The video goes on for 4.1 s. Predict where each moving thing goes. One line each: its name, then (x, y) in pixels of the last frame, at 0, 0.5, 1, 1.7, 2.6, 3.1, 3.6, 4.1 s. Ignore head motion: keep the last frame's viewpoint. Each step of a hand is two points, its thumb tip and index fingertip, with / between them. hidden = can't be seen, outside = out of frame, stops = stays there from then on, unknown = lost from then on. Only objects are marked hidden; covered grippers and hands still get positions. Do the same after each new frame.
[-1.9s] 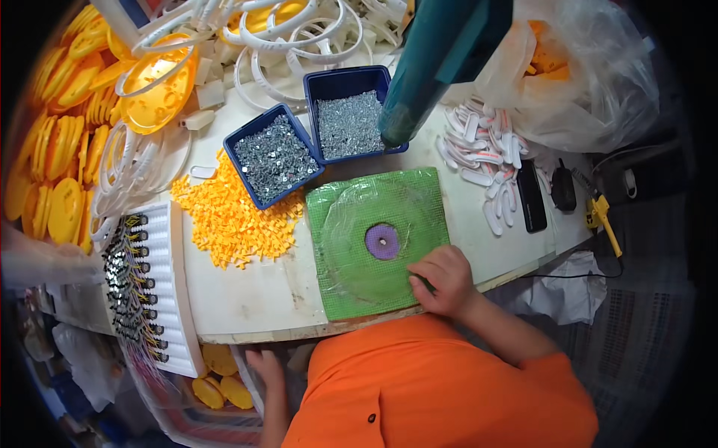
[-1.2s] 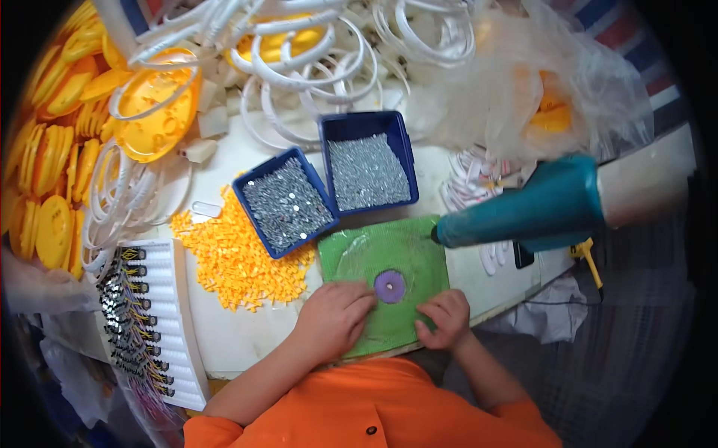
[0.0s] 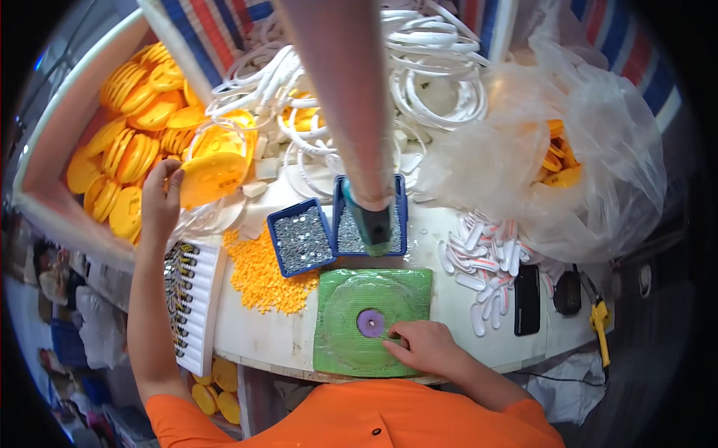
yellow round plastic housing: (212, 179) (315, 332) (230, 332) (241, 317) (255, 324) stops
left hand: (177, 170)/(175, 169) (281, 376)/(278, 376) (219, 396)/(215, 378) (210, 371)/(209, 363) (220, 373)/(219, 365) stops
right hand: (387, 346)/(395, 338) (395, 335)/(392, 317) (382, 320)/(379, 298) (338, 282)/(356, 263) (339, 278)/(359, 263) (336, 282)/(353, 264) stops

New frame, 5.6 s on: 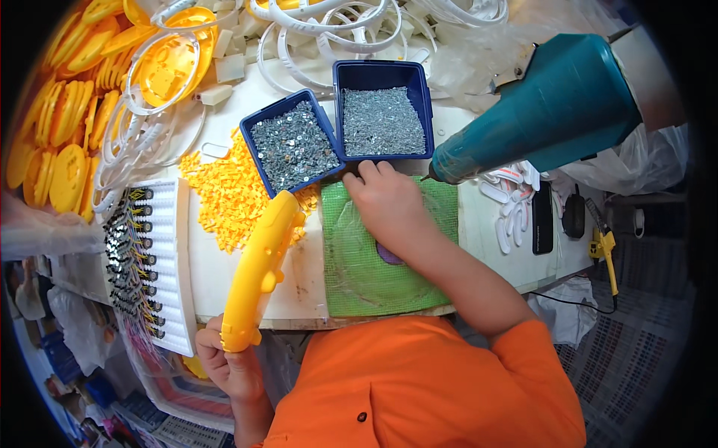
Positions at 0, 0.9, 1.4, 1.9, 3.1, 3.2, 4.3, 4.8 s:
yellow round plastic housing: (257, 271) (262, 275) (256, 280) (261, 282) (359, 286) (368, 291) (397, 254) (402, 227)
left hand: (232, 355)/(226, 343) (236, 358)/(229, 346) (232, 369)/(224, 353) (233, 367)/(228, 352) (316, 353)/(305, 352) (319, 356)/(311, 357) (340, 280)/(315, 255) (259, 329)/(260, 324)
right hand: (361, 195)/(352, 181) (365, 188)/(367, 186) (361, 192)/(362, 188) (389, 181)/(395, 177) (455, 211)/(444, 199) (448, 218)/(433, 208) (455, 227)/(455, 205) (456, 209)/(452, 190)

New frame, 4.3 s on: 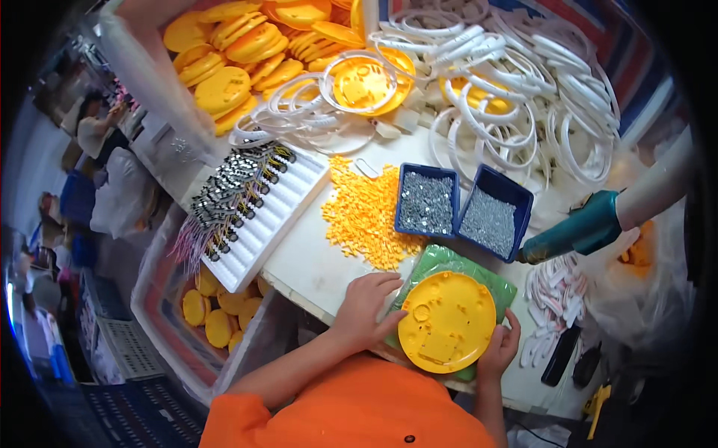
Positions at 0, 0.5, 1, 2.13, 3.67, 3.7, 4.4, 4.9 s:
yellow round plastic housing: (447, 321) (456, 308) (468, 307) (447, 323) (451, 317) (450, 317) (449, 313) (448, 308)
white square gearbox: hidden hidden hidden hidden (447, 320) (448, 319) (451, 308) (449, 303)
left hand: (398, 314)/(396, 284) (287, 318)/(289, 316) (322, 288)/(323, 280) (390, 138)/(389, 132) (417, 329)/(437, 291) (422, 331)/(444, 292) (428, 326)/(451, 293) (437, 323)/(458, 300)
right hand: (495, 326)/(504, 310) (503, 313)/(508, 298) (515, 313)/(516, 302) (496, 327)/(498, 317) (455, 334)/(454, 325) (454, 332)/(453, 323) (484, 310)/(484, 302) (490, 236)/(496, 230)

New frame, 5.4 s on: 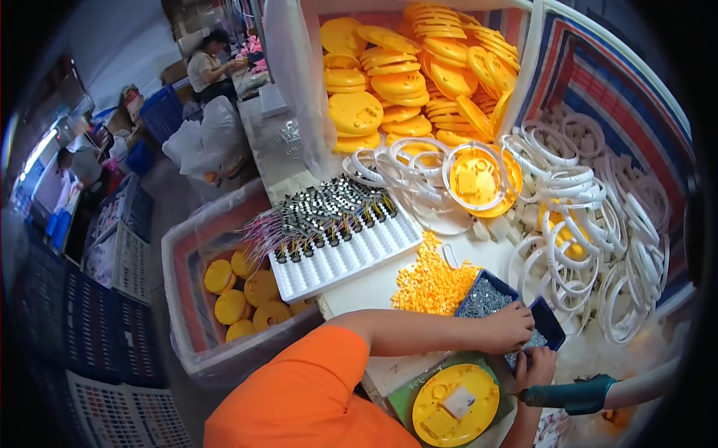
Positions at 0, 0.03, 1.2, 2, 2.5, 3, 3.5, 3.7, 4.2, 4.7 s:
teal electric screwdriver: (570, 395) (570, 395) (570, 395) (570, 395) (570, 395) (570, 395) (570, 395) (570, 395) (575, 417) outside
left hand: (517, 351)/(518, 342) (517, 350)/(518, 342) (457, 372)/(462, 367) (453, 385)/(455, 380) (512, 343)/(516, 337) (500, 353)/(504, 347) (437, 408)/(442, 400) (439, 407)/(444, 399) (437, 408)/(450, 398) (445, 426)/(485, 402)
right hand: (524, 356)/(528, 356) (525, 355)/(529, 355) (513, 383)/(518, 381) (513, 380)/(519, 375) (524, 357)/(528, 356) (463, 420)/(468, 419) (514, 414)/(527, 407) (580, 402)/(587, 369) (581, 444)/(564, 381) outside/(516, 414)

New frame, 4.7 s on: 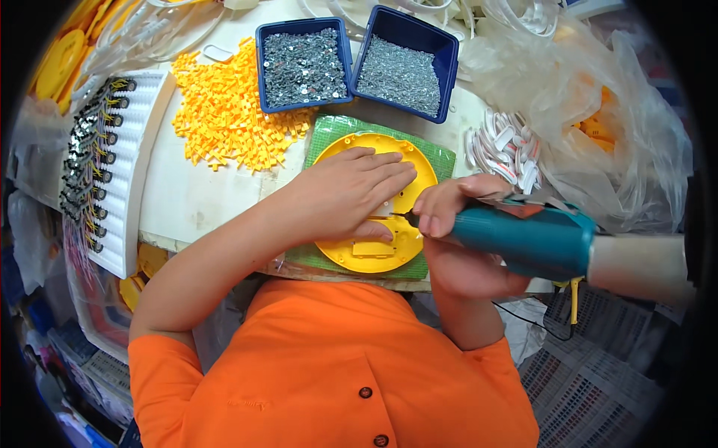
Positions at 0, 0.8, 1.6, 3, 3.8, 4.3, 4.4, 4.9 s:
teal electric screwdriver: (510, 233) (493, 251) (513, 185) (477, 119) (520, 145) (535, 179) (528, 184) (499, 178)
left hand: (387, 235)/(409, 173) (391, 225)/(408, 175) (345, 255)/(356, 223) (354, 236)/(362, 218) (372, 162)/(371, 151) (389, 183)/(383, 167) (381, 188)/(377, 167) (345, 255)/(359, 223)
right hand: (548, 253)/(468, 177) (499, 256)/(426, 206) (552, 237)/(468, 112) (531, 152)/(418, 62) (574, 184)/(452, 62) (583, 223)/(475, 90) (575, 223)/(473, 98) (543, 216)/(443, 126)

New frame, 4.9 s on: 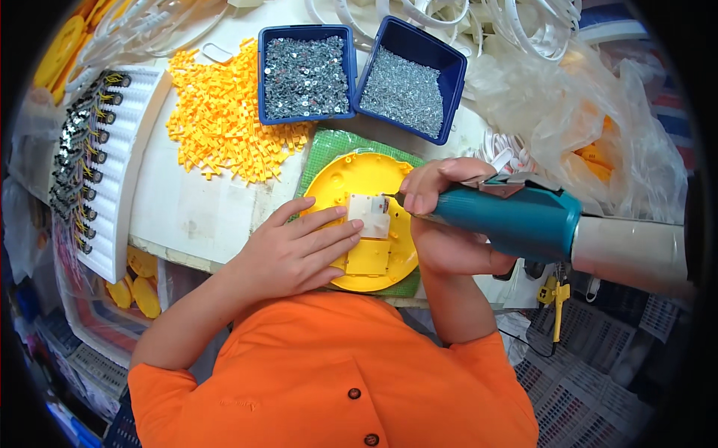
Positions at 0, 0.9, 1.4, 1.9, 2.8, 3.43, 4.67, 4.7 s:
teal electric screwdriver: (499, 216) (461, 206) (492, 272) (447, 281) (442, 269) (460, 208) (514, 266) (510, 267)
left hand: (337, 271)/(353, 240) (342, 286)/(350, 247) (333, 283)/(343, 249) (335, 281)/(339, 247) (335, 277)/(339, 243) (335, 281)/(340, 249) (332, 279)/(334, 247) (332, 278)/(334, 246)
right hand: (536, 255)/(449, 159) (501, 233)/(391, 159) (534, 296)/(439, 197) (461, 305)/(366, 229) (463, 279)/(368, 198) (507, 242)/(403, 137) (552, 291)/(486, 186) (545, 291)/(480, 192)

